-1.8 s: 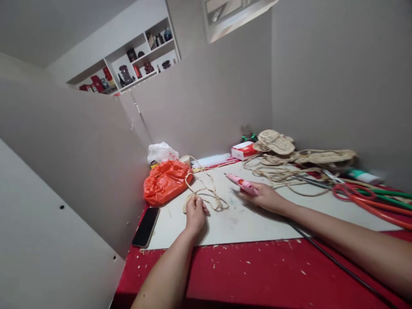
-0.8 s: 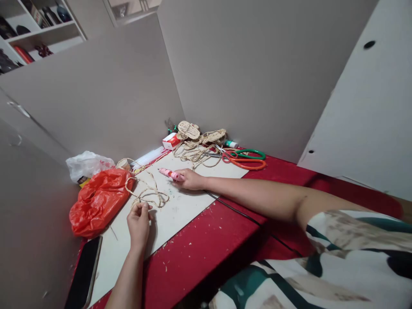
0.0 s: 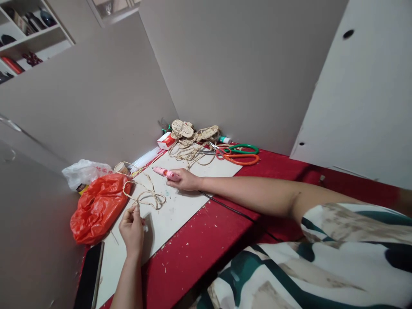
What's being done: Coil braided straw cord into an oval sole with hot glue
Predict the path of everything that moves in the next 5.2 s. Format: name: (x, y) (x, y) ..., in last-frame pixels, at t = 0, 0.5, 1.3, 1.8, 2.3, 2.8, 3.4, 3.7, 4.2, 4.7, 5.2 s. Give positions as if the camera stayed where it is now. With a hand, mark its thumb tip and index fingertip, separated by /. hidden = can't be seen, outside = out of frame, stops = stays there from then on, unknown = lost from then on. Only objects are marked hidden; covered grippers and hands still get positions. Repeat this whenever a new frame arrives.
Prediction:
pink hot glue gun: (167, 174) (166, 174) (165, 176) (166, 175) (169, 161) (170, 163) (173, 164) (167, 172) (175, 167) (167, 136) (172, 158)
coiled oval straw sole: (133, 211) (135, 212) (135, 210) (135, 212) (147, 189) (157, 180) (163, 184) (165, 199) (143, 193) (148, 199) (151, 199)
braided straw cord: (147, 196) (154, 195) (154, 195) (154, 195) (164, 190) (170, 192) (148, 176) (145, 179) (162, 187) (156, 164) (166, 164)
left hand: (138, 208)/(139, 211) (121, 210)/(122, 211) (135, 215)/(122, 207) (136, 216)/(124, 208) (153, 194)/(133, 183) (164, 186)/(146, 173) (168, 186)/(160, 181) (168, 187)/(165, 186) (141, 184)/(139, 183) (146, 189)/(144, 189) (145, 187)/(147, 188)
right hand: (166, 184)/(167, 181) (168, 185)/(174, 181) (167, 186)/(173, 183) (166, 185)/(173, 182) (164, 174)/(168, 176) (168, 177)/(171, 176) (171, 176)/(174, 174) (167, 186)/(169, 181) (175, 182)/(179, 179) (171, 143)/(163, 138) (166, 169)/(160, 169)

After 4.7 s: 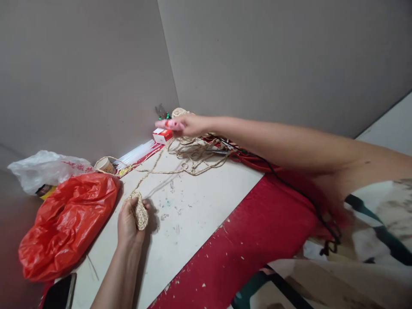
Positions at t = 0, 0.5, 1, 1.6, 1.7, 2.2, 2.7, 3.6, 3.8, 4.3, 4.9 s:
pink hot glue gun: (171, 125) (188, 161) (179, 183) (180, 186) stops
coiled oval straw sole: (140, 211) (144, 209) (150, 216) (152, 220) (153, 219) (155, 221) (153, 222) (156, 222) (152, 221) (156, 219) (157, 219)
braided straw cord: (154, 165) (169, 165) stops
left hand: (138, 198)/(135, 197) (136, 193)/(139, 194) (143, 195)/(145, 204) (145, 197)/(148, 205) (144, 197)/(147, 205) (143, 200)/(145, 208) (140, 200)/(141, 209) (141, 202)/(143, 208) (138, 202)/(141, 208) (141, 202)/(144, 207) (142, 201)/(148, 207)
right hand: (176, 136)/(165, 129) (179, 178)/(166, 176) (175, 196)/(164, 194) (175, 198)/(167, 199) (175, 198)/(165, 198) (176, 198)/(163, 197) (177, 199)/(161, 196) (178, 198)/(161, 195) (178, 199)/(160, 195) (178, 200)/(160, 195) (178, 201)/(160, 198)

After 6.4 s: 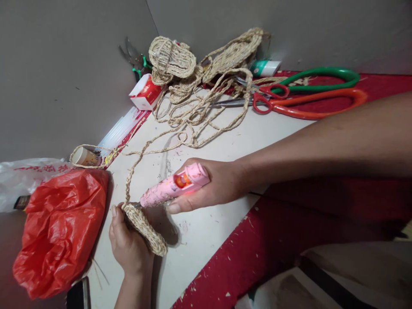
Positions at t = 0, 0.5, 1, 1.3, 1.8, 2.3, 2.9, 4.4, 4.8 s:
pink hot glue gun: (176, 185) (176, 188) (177, 192) (178, 195) (183, 207) (188, 222) (191, 241) stops
coiled oval straw sole: (145, 228) (142, 229) (142, 228) (141, 229) (135, 230) (139, 238) (146, 249) (143, 239) (143, 238)
braided straw cord: (141, 154) (141, 154) (141, 154) (141, 154) (141, 154) (141, 154) (137, 211) (190, 165) (226, 162)
left hand: (113, 209)/(130, 215) (112, 206)/(129, 213) (111, 205)/(132, 210) (110, 205)/(128, 212) (105, 207)/(125, 213) unknown
right hand: (173, 214)/(147, 208) (173, 216)/(148, 217) (177, 221)/(166, 228) (178, 223)/(177, 225) (185, 233)/(204, 210) (200, 220)/(192, 201) (132, 227)/(130, 220) (144, 233)/(148, 226) (145, 232)/(148, 227)

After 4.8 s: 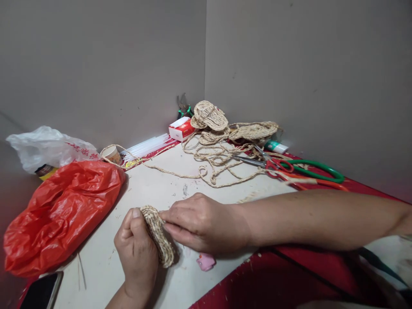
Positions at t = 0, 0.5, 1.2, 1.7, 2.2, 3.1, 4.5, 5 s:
pink hot glue gun: (206, 259) (206, 259) (206, 259) (206, 259) (206, 259) (206, 259) (211, 250) (250, 174)
coiled oval straw sole: (158, 236) (158, 235) (157, 234) (158, 229) (153, 223) (152, 200) (142, 200) (146, 198)
braided straw cord: (248, 197) (186, 255) (189, 253) (189, 246) (183, 239) (186, 218) (253, 180) (253, 180)
left hand: (136, 209)/(144, 230) (136, 209)/(144, 230) (135, 209)/(144, 229) (154, 209)/(151, 211) (148, 205)/(146, 206) (153, 199)/(149, 191) (143, 196)/(143, 191) (148, 197)/(145, 193)
right hand: (168, 228)/(167, 227) (168, 224)/(163, 227) (164, 224)/(166, 226) (164, 216)/(166, 216) (163, 211)/(161, 213) (165, 204)/(156, 188) (235, 245)/(218, 232) (254, 208)/(226, 184)

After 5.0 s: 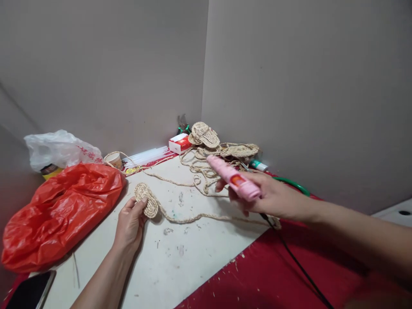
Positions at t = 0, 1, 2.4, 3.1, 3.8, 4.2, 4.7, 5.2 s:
pink hot glue gun: (234, 179) (192, 192) (194, 192) (195, 190) (191, 193) (195, 190) stops
coiled oval straw sole: (146, 200) (160, 196) (166, 196) (166, 196) (170, 199) (168, 196) stops
left hand: (149, 198)/(146, 196) (152, 198)/(151, 197) (155, 199)/(153, 197) (155, 199)/(153, 197) (159, 201)/(155, 196) (155, 200)/(151, 196) (156, 199)/(151, 191) (156, 200)/(151, 195)
right hand: (237, 208)/(217, 189) (196, 215)/(192, 214) (184, 209)/(192, 210) (185, 206)/(197, 208) (186, 208)/(182, 214) (189, 204)/(174, 200) (187, 205)/(178, 204) (187, 203)/(174, 200)

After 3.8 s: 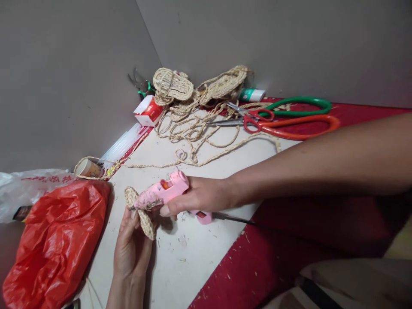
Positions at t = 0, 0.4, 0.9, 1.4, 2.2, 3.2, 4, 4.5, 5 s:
pink hot glue gun: (164, 191) (166, 186) (168, 185) (168, 185) (169, 189) (165, 203) (167, 195) (169, 210) (165, 203)
coiled oval straw sole: (140, 213) (137, 209) (138, 208) (138, 207) (137, 207) (138, 190) stops
left hand: (138, 208)/(136, 201) (135, 208)/(132, 203) (135, 206)/(131, 196) (135, 208)/(132, 201) (134, 207)/(131, 198) (124, 210)/(116, 205) (109, 209)/(106, 201) (131, 144)/(127, 141) (130, 146)/(126, 143)
right hand: (163, 214)/(165, 217) (164, 208)/(149, 206) (164, 210)/(154, 211) (163, 208)/(149, 206) (168, 213)/(162, 215) (173, 224)/(188, 211) (172, 215)/(187, 205) (176, 229)/(186, 215) (174, 222)/(187, 210)

